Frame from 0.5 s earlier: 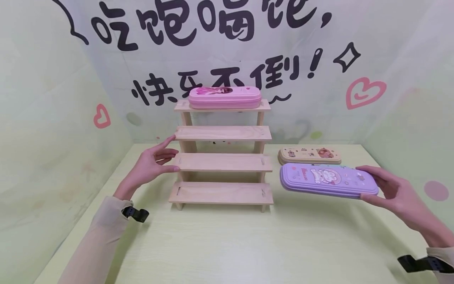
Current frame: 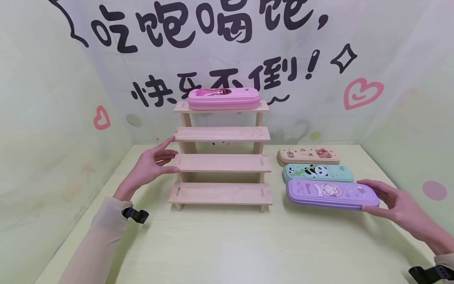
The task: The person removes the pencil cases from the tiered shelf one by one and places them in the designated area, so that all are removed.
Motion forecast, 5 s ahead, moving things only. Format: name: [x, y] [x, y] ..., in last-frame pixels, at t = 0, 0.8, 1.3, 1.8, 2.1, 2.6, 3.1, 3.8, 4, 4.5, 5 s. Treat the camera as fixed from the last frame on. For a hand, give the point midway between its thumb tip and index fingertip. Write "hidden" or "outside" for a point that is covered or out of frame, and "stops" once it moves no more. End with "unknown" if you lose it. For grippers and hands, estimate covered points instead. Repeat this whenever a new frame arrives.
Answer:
right hand: [364, 196] [359, 196] [358, 197] [357, 197] [358, 196] [358, 196] [361, 193] [328, 163] [313, 155] [292, 138] [276, 116]

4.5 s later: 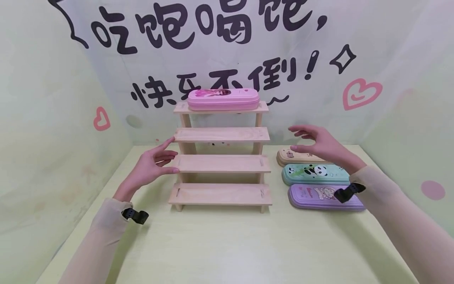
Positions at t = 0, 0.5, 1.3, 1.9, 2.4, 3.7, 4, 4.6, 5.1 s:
pink pencil case: [223, 99] [223, 99] [223, 99] [222, 99] [223, 100] [232, 104] [236, 107] [240, 115] [248, 130]
right hand: [292, 139] [276, 117] [255, 96] [247, 94] [249, 96] [257, 101] [261, 104] [268, 115] [276, 130]

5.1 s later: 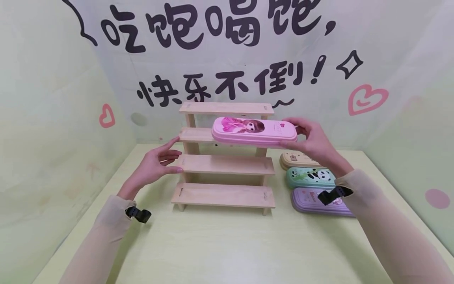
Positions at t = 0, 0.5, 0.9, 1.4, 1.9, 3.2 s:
pink pencil case: [254, 132] [268, 147] [283, 161] [305, 174] [327, 193] [344, 226]
right hand: [282, 132] [297, 148] [314, 163] [338, 177] [360, 196] [377, 227]

